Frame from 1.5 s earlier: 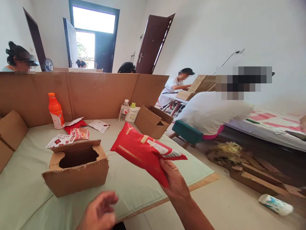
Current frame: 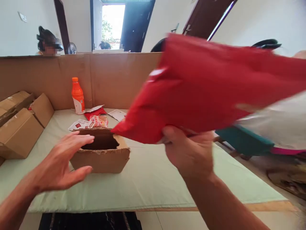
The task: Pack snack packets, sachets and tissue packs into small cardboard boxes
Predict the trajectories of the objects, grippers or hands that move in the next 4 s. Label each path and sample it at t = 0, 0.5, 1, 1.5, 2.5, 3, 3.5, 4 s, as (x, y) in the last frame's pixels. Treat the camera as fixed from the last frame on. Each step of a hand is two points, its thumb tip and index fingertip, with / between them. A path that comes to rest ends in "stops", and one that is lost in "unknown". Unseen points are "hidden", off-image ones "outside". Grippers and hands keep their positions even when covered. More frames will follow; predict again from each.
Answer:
small cardboard box with torn flaps: (101, 153) (104, 162) (96, 154) (101, 156) (106, 159) (105, 161) stops
large red snack bag: (206, 89) (98, 148) (92, 157) (94, 160) (103, 159) stops
white sachet with brown squares: (79, 125) (79, 125) (79, 125) (79, 125) (87, 119) (93, 115) (114, 129) (94, 144)
left hand: (87, 162)/(94, 140) (73, 165)/(73, 170) (73, 167)/(75, 170) (78, 168)/(93, 159) (85, 168)/(89, 169) (77, 172)/(92, 165) (79, 168)/(92, 166) (80, 170)/(95, 165)
right hand: (159, 124)/(157, 120) (114, 148)/(114, 150) (105, 156)/(103, 158) (101, 163)/(102, 163) unknown

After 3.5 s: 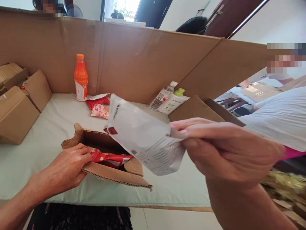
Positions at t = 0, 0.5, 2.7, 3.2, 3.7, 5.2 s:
small cardboard box with torn flaps: (108, 158) (106, 157) (109, 165) (110, 155) (110, 153) (116, 157)
white sachet with brown squares: (143, 135) (103, 144) (108, 147) hidden hidden hidden
white sachet with brown print: (124, 107) (124, 107) (138, 108) (107, 142) (103, 143) hidden
left hand: (80, 165)/(94, 163) (80, 167)/(97, 162) (79, 168)/(98, 159) (85, 168)/(94, 166) (82, 166)/(91, 165) (79, 177)/(89, 153)
right hand: (172, 138)/(164, 139) (121, 149)/(113, 147) (139, 109)/(137, 111) (123, 144)/(117, 148) (114, 146)/(108, 143) (137, 167)/(133, 150)

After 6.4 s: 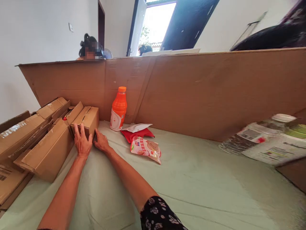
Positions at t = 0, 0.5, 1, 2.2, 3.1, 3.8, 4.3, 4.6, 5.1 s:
small open cardboard box: (294, 174) (294, 174) (294, 174) (133, 187) (147, 190) (161, 227) (159, 225) (157, 201) (157, 193)
pink and white snack packet: (146, 149) (146, 149) (146, 149) (146, 149) (146, 149) (147, 147) (159, 147) outside outside
right hand: (95, 142)/(95, 130) (101, 180)/(101, 171) outside outside outside (154, 144)/(150, 140) (170, 155)/(161, 150) outside outside

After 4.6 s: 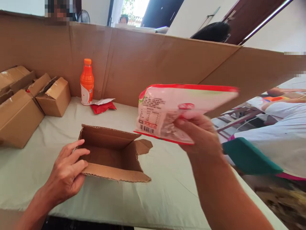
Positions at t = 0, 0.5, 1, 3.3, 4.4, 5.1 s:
small open cardboard box: (114, 155) (112, 160) hidden (113, 165) (115, 151) (114, 158)
pink and white snack packet: (179, 114) (99, 161) (107, 164) stops
white and maroon sachet: (103, 101) (103, 101) (103, 101) (135, 147) (107, 155) (107, 155)
small red snack packet: (103, 108) (103, 108) (103, 108) (103, 108) (103, 108) (179, 100)
left hand: (78, 167)/(87, 171) (84, 169)/(93, 158) unknown
right hand: (168, 122)/(164, 117) (107, 161)/(101, 165) (116, 111)/(110, 112) (156, 159)/(156, 174) (112, 116)/(107, 108) (165, 119)/(162, 117)

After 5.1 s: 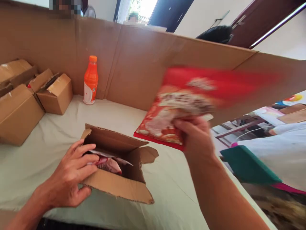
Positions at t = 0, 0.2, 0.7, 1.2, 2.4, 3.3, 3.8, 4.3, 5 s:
small open cardboard box: (117, 165) (112, 167) (115, 164) (111, 158) (111, 165) (29, 129) stops
small red snack packet: (196, 105) (204, 150) (106, 151) (22, 126) stops
left hand: (85, 183)/(100, 174) (86, 180)/(100, 172) (85, 180)/(94, 177) (81, 178)/(79, 154) (86, 172)/(91, 153) (47, 174)/(48, 162) (47, 165)/(48, 153) (56, 171)/(54, 161) (57, 161)/(56, 153)
right hand: (175, 125)/(172, 122) (166, 151)/(168, 138) (122, 158)/(108, 153) (161, 158)/(153, 149) (135, 179)/(133, 162) (60, 160)/(56, 151) (50, 208)/(51, 186) (52, 222)/(52, 200) (57, 222)/(53, 205)

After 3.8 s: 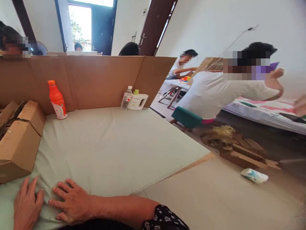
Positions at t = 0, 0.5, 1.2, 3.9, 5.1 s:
small open cardboard box: (15, 150) (15, 150) (15, 150) (15, 150) (12, 162)
left hand: (40, 189)/(37, 179) (51, 191)/(46, 183) (50, 182)/(46, 175) outside outside/(9, 179)
right hand: (55, 222)/(50, 203) outside/(55, 216) outside/(57, 221) (35, 168)/(24, 165) (24, 150)/(19, 153)

